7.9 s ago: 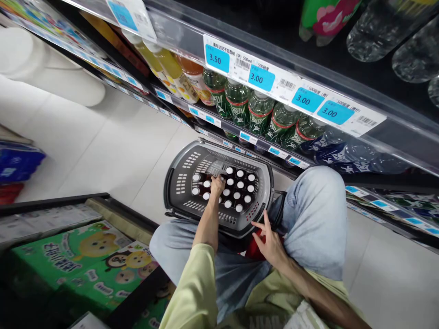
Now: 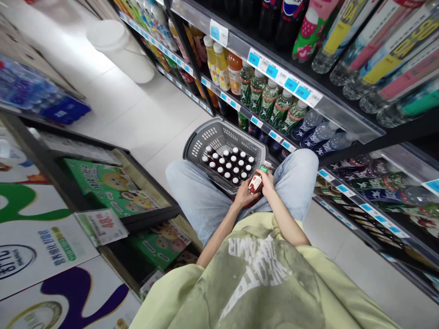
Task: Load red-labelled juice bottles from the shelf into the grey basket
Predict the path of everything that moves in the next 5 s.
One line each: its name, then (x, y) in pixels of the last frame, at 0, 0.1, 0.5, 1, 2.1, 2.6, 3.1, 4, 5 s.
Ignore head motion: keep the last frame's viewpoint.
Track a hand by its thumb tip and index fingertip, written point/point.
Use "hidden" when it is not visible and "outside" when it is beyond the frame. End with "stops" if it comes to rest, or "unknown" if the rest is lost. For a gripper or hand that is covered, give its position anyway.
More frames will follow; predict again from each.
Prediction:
left hand: (259, 194)/(254, 180) (260, 192)/(255, 183) (254, 183)/(256, 182) stops

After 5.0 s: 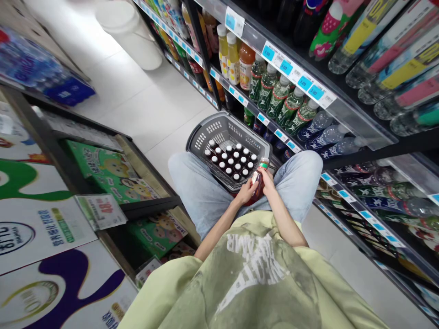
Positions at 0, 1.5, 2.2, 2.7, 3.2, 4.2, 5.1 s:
red-labelled juice bottle with white cap: (259, 175) (258, 176) (262, 178) (260, 177) (240, 141) (233, 143) (229, 141)
left hand: (257, 182)/(257, 180) (257, 182)/(258, 182) (262, 190)/(256, 175) (259, 187)/(256, 171) (261, 190)/(255, 179) (262, 191)/(259, 177) (260, 190)/(258, 176)
right hand: (257, 168)/(260, 170) (257, 168)/(260, 170) (259, 166)/(260, 169) (260, 180)/(261, 175) (243, 137)/(249, 134) (232, 142)/(234, 141) (244, 148)/(239, 146)

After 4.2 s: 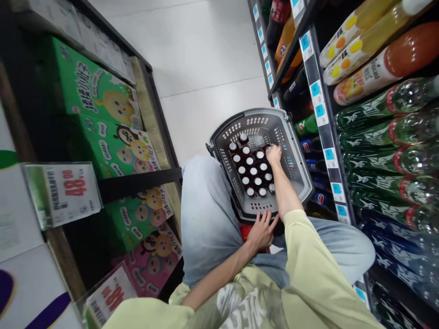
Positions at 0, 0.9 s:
right hand: (268, 149)/(270, 147) (281, 170)/(276, 164)

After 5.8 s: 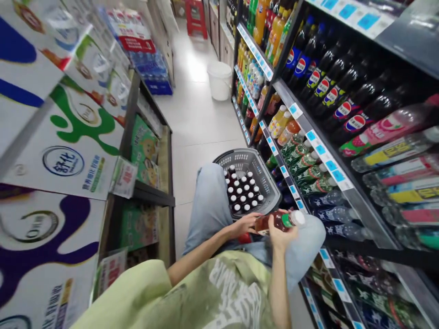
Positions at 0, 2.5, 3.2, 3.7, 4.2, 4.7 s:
red-labelled juice bottle with white cap: (276, 222) (262, 223) stops
left hand: (258, 222)/(263, 218) (259, 220)/(256, 224) (264, 232)/(265, 223) (263, 231)/(260, 221) stops
right hand: (272, 217)/(283, 213) (277, 207)/(268, 211) (276, 205)/(268, 208) (267, 206)/(267, 211) (267, 206)/(264, 208) (266, 207)/(264, 208)

